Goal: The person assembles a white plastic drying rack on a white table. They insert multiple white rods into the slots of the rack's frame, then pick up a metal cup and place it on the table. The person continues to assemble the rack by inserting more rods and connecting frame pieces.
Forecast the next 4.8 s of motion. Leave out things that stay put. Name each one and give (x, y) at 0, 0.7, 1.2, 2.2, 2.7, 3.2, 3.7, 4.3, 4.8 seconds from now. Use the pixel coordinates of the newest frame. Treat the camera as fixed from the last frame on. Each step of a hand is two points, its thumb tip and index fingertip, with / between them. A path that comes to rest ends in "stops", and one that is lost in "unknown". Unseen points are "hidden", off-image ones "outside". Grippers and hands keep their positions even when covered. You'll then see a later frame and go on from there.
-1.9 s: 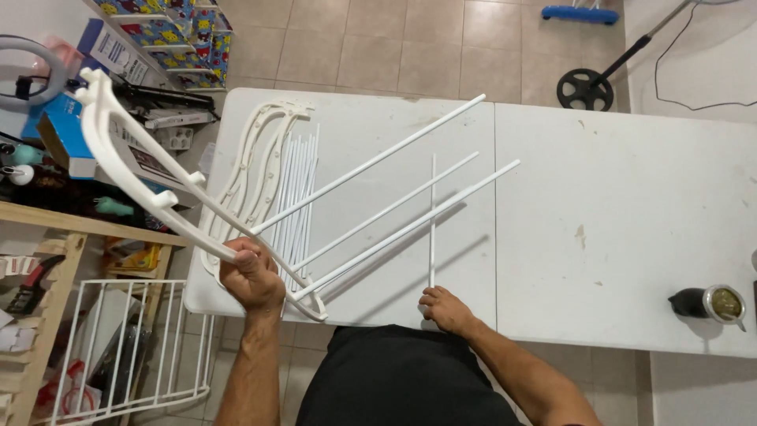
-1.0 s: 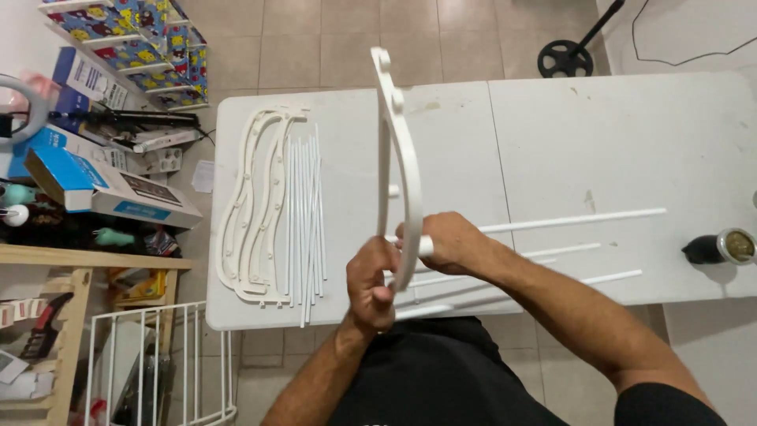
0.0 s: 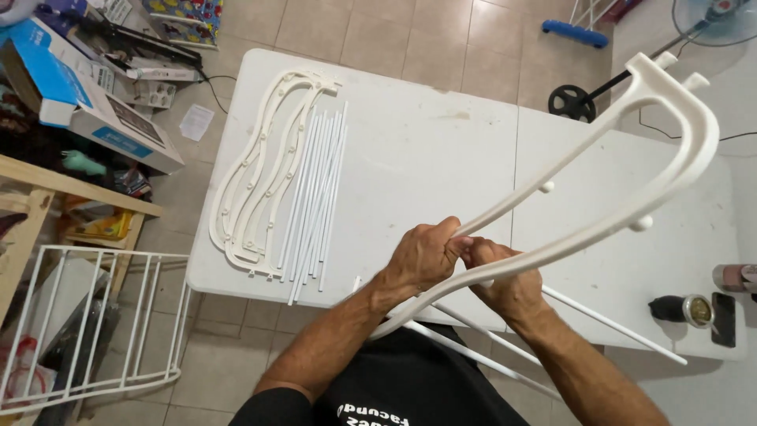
white wavy plastic rack side frame: (550, 219) (535, 197) (99, 279) (451, 162) (557, 189) (561, 184) (578, 220) (103, 138) (140, 141)
white rod: (580, 308) (578, 278) (543, 228) (386, 190) stops
white rod: (483, 360) (488, 345) (298, 193) (573, 331) (554, 358) (535, 352) (516, 347) (613, 359) (442, 227)
white rod: (485, 333) (452, 297) (309, 195) (513, 286) (526, 324) (513, 295) (481, 263) (311, 103) (390, 149)
white rod: hidden hidden (361, 241) (515, 322) (496, 302) (477, 282) (459, 264) (339, 154) (417, 199)
left hand: (469, 238)/(450, 247) (406, 201)/(396, 212) (63, 228)/(108, 242) (428, 190)/(429, 200) (450, 280)/(447, 283) (449, 253)/(437, 261) (448, 250)/(438, 250) (136, 188)/(167, 195) (203, 216)/(232, 227)
right hand: (462, 256)/(474, 257) (444, 235)/(458, 237) (464, 286)/(458, 286) (416, 301)/(432, 291) (454, 285)/(466, 322) (440, 272)/(452, 287) (447, 256)/(442, 281) (483, 306)/(498, 310) (399, 294)/(398, 294)

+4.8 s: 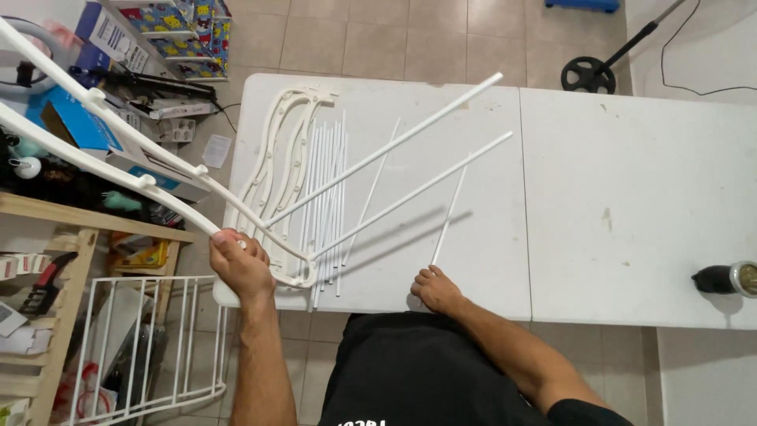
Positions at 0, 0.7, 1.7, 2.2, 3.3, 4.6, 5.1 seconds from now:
white wavy plastic rack side frame: (148, 172) (488, 156) (428, 133) (149, 179) (464, 190) (532, 137) (342, 166)
white rod: (448, 221) hidden (395, 203) stops
white rod: (384, 150) (547, 320) (548, 316) (511, 241) (401, 204) stops
white rod: (412, 195) (464, 322) (440, 291) (387, 245) (547, 370) (706, 285) (575, 265)
left hand: (211, 233)/(238, 241) (371, 249)/(403, 244) (370, 222)/(372, 227) (228, 239)/(248, 248) (422, 268)/(433, 274) (604, 245)/(566, 234) (468, 309)/(433, 297)
right hand: (417, 292)/(417, 292) (430, 262)/(438, 267) (445, 267)/(461, 272) (457, 296)/(458, 299) (427, 308)/(432, 317) (561, 258)/(567, 261) (482, 304)/(478, 297)

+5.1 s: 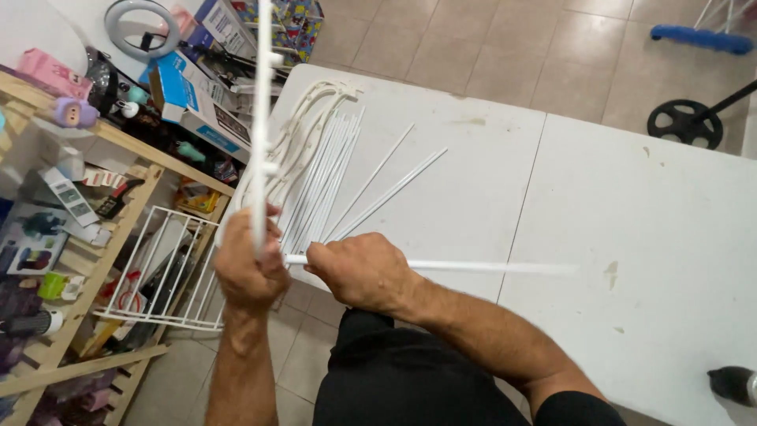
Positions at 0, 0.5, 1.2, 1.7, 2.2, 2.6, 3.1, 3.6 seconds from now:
white wavy plastic rack side frame: (263, 130) (234, 129) (289, 157) (283, 156) stops
white rod: (432, 265) (450, 253) (400, 200) (389, 204) hidden hidden hidden hidden
bunch of white rods: (322, 183) (322, 183) (322, 183) (325, 180) (347, 172) stops
left hand: (258, 248)/(264, 243) (171, 193)/(184, 191) (251, 225)/(244, 224) (307, 200)/(299, 187) (323, 193)/(316, 175) (316, 202)/(309, 186) (307, 202)/(306, 196) (300, 199)/(301, 187)
right hand: (315, 267)/(326, 265) (386, 281)/(384, 290) (359, 265)/(360, 264) (384, 200)/(403, 191) (352, 179)/(366, 166) (354, 191)/(365, 183) (318, 206)/(323, 193) (336, 187)/(342, 177)

